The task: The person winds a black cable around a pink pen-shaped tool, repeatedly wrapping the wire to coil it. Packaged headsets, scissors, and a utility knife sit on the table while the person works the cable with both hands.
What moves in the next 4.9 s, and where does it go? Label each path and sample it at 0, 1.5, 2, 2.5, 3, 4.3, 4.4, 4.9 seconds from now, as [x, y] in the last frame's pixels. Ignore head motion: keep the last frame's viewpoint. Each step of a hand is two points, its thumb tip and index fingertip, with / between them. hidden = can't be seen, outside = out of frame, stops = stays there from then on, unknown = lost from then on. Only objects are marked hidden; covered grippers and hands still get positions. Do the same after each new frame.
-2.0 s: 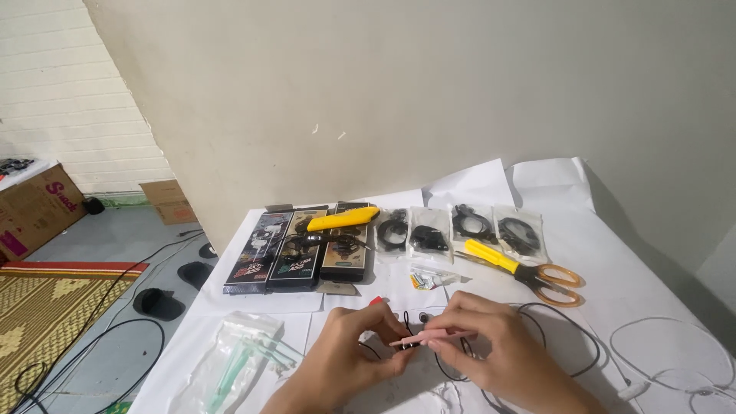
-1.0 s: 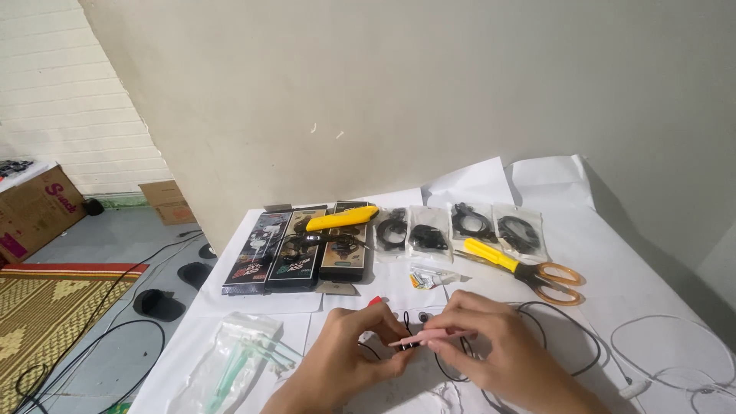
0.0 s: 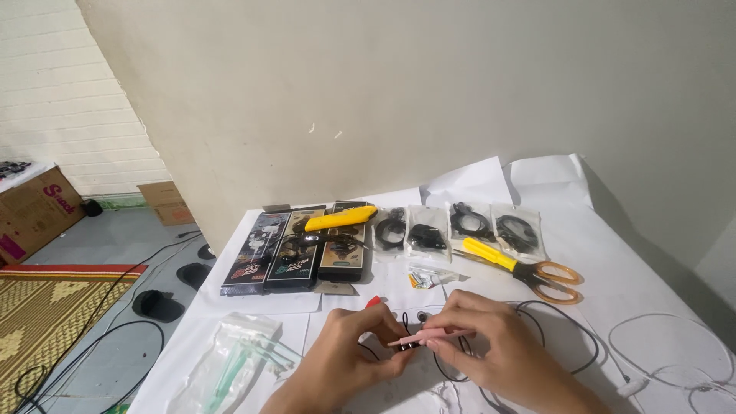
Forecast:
black earphone cable: [408, 346] [409, 349] [411, 348] [412, 346] [414, 345] [425, 346] stops
right hand: [433, 349]/[422, 336] [431, 352]/[422, 342] [435, 349]/[423, 336] [434, 350]/[426, 335] [434, 344]/[427, 335] [440, 338]/[423, 336] [444, 334]/[425, 337] [438, 338]/[422, 337]

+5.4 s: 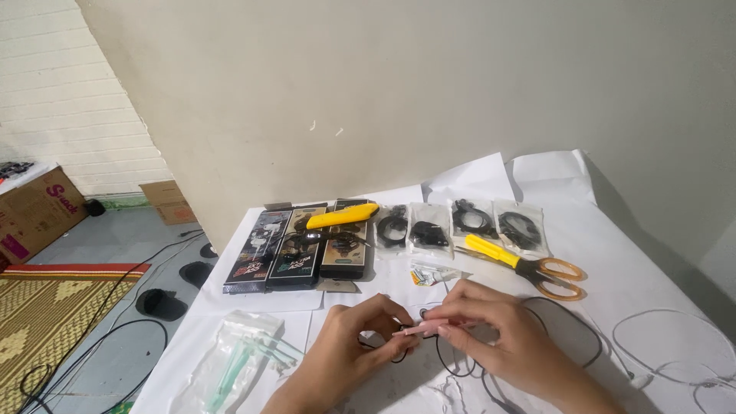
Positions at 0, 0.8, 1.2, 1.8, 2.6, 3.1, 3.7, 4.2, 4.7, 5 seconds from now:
left hand: [412, 349]/[410, 325] [408, 351]/[402, 335] [410, 359]/[401, 334] [405, 352]/[401, 332] [406, 348]/[398, 332] [406, 351]/[402, 334] stops
right hand: [442, 334]/[425, 323] [442, 335]/[446, 322] [437, 344]/[446, 335] [440, 336]/[450, 329] [435, 334]/[446, 330] [439, 335]/[446, 329] [438, 336]/[446, 328] [433, 342]/[444, 339] [430, 344]/[444, 338] [438, 336]/[449, 331]

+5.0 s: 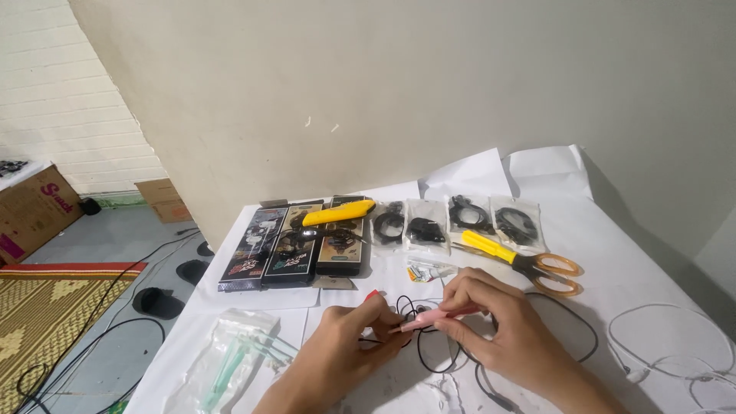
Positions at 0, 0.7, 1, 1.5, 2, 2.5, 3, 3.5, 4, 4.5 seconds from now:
left hand: [400, 344]/[399, 330] [402, 345]/[400, 331] [411, 344]/[399, 331] [405, 347]/[404, 319] [402, 344]/[415, 316] [403, 351]/[413, 328] [404, 344]/[409, 324] [404, 349]/[418, 314] [406, 345]/[407, 321] [402, 349]/[406, 324]

